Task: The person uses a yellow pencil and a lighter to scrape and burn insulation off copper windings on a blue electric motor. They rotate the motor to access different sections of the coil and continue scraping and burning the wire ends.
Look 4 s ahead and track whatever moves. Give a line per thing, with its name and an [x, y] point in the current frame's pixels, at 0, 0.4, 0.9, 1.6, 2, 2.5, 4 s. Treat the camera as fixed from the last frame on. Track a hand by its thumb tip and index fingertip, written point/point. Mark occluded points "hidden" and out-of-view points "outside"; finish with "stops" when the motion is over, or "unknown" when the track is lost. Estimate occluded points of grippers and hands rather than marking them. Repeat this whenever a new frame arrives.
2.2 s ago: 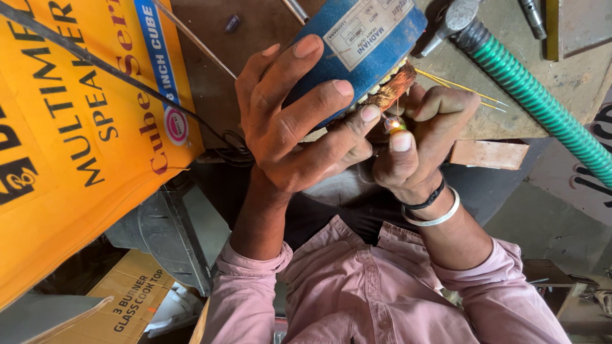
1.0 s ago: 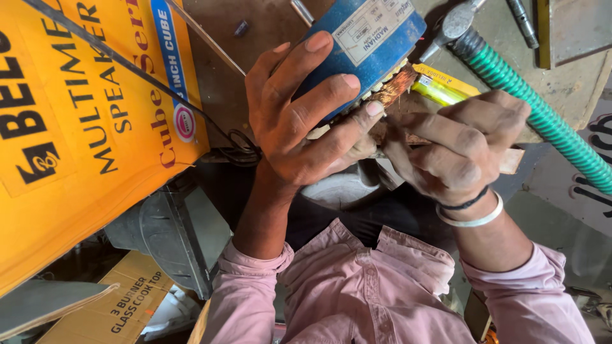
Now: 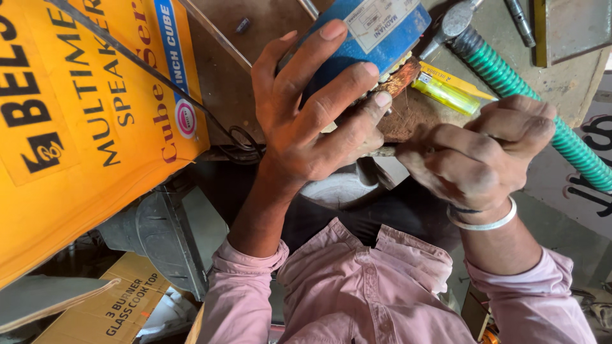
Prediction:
yellow-green lighter: [445, 94] [445, 94] [445, 94] [445, 94] [445, 94] [445, 94] [442, 134]
left hand: [383, 108]/[382, 102] [380, 103]/[379, 106] [378, 111]/[383, 104] [376, 113]/[383, 106] [382, 108]/[378, 108] [378, 107]/[376, 110] [372, 103]/[375, 113]
right hand: [399, 139]/[437, 157] [383, 122]/[415, 143] [407, 134]/[440, 162] [399, 144]/[442, 160] [391, 121]/[406, 111] [401, 131]/[436, 137] [425, 126]/[445, 108]

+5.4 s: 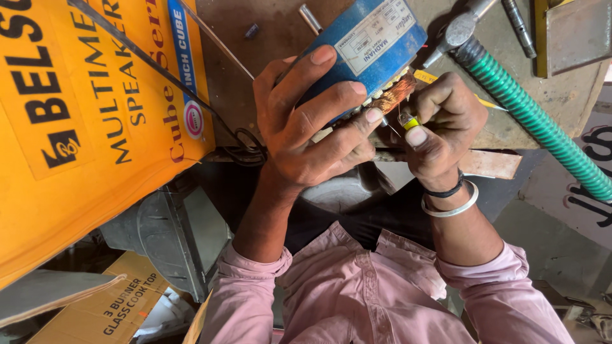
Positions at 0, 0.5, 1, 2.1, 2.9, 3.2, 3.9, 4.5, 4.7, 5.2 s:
yellow-green lighter: [409, 121] [413, 125] [410, 121] [422, 125] [432, 95] stops
left hand: [384, 125]/[371, 118] [391, 130]/[375, 116] [387, 124]/[374, 115] [385, 124]/[373, 117] [378, 123]/[371, 120] [376, 116]/[370, 120] [372, 115]/[372, 117] stops
right hand: [416, 127]/[427, 122] [422, 127]/[429, 119] [418, 127]/[425, 123] [438, 121]/[443, 115] [387, 114]/[412, 114] [384, 111]/[417, 115] [386, 110]/[424, 115] [387, 109]/[425, 120] [386, 103]/[417, 109] [389, 118]/[421, 120]

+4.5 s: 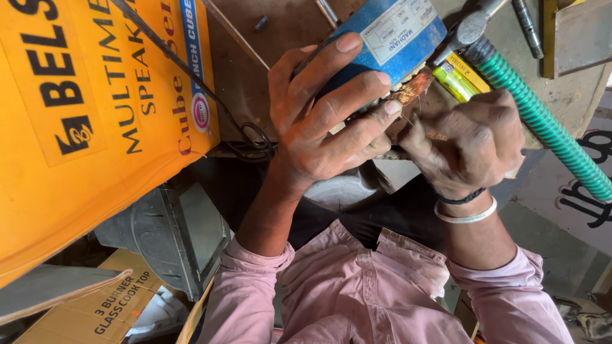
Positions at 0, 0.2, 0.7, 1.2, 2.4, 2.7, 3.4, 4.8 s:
left hand: [388, 110]/[388, 111] [384, 107]/[388, 109] [384, 110]/[390, 110] [386, 108]/[392, 111] [392, 109]/[395, 110] [393, 109]/[397, 109] [385, 109]/[394, 110] [394, 124]/[397, 114]
right hand: [402, 104]/[442, 116] [402, 98]/[434, 104] [403, 114]/[437, 116] [400, 131]/[430, 129] [417, 111]/[427, 114] [401, 124]/[418, 126] [410, 108]/[427, 103] [412, 106]/[430, 104]

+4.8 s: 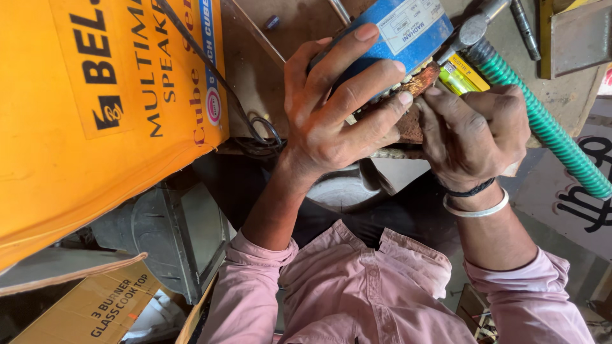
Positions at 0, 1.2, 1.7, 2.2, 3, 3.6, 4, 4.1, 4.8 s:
right hand: [419, 97]/[437, 93] [426, 111]/[425, 103] [415, 103]/[429, 97] [413, 102]/[439, 97] [413, 103]/[432, 102] [417, 100]/[442, 98] [432, 117]/[431, 105] [442, 114]/[454, 96] [445, 105]/[449, 103]

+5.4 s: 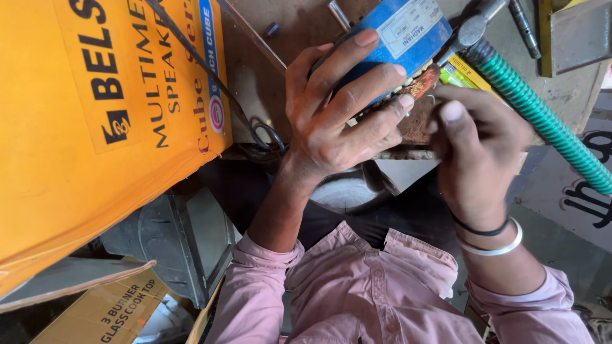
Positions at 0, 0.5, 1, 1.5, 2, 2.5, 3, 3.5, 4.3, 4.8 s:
blue electric motor: [392, 46] [392, 48] [389, 45] [389, 49] [389, 50] [386, 45] [388, 43] [384, 45] [362, 77] [388, 68]
left hand: [399, 115]/[405, 103] [399, 114]/[404, 101] [401, 113]/[404, 99] [395, 102]/[401, 101] [399, 109]/[402, 104] [413, 96]/[391, 106] [412, 89]/[388, 110] [415, 91]/[379, 114] [317, 149]/[247, 93] [409, 92]/[307, 23]
right hand: [443, 107]/[449, 98] [432, 98]/[435, 104] [422, 99]/[437, 102] [437, 96]/[455, 81] [417, 94]/[435, 81] [416, 92]/[434, 82] [478, 61]/[492, 48] [426, 90]/[429, 77] [436, 64]/[439, 50] [512, 42]/[479, 56]

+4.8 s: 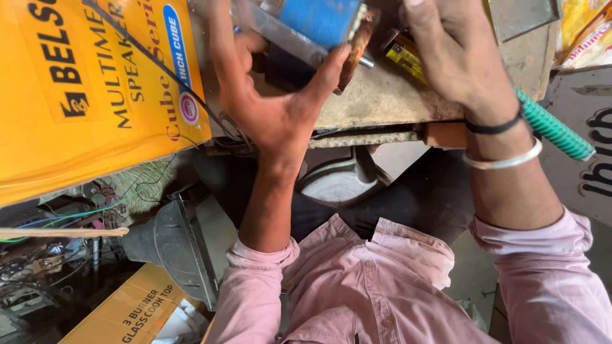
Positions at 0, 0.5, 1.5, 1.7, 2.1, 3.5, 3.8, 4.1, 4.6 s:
blue electric motor: [311, 33] [319, 8] [308, 55] [314, 62] stops
yellow tweezers: [419, 45] [419, 45] [419, 45] [421, 48] [517, 84] [434, 118] [435, 111] [436, 109] [428, 118]
left hand: [338, 54]/[231, 3] [361, 16]/outside [316, 104]/[264, 65] [319, 110]/[268, 64] [331, 111]/[269, 57] [339, 72]/[274, 29] [341, 71]/[275, 26] [339, 70]/[275, 24] [340, 77]/[275, 31]
right hand: outside/[406, 18] [385, 92]/[400, 84] [452, 72]/[443, 55] [456, 74]/[452, 57] [498, 98]/[496, 85] [395, 110]/[407, 93] [399, 104]/[407, 92] [406, 103]/[412, 93] [402, 111]/[404, 101]

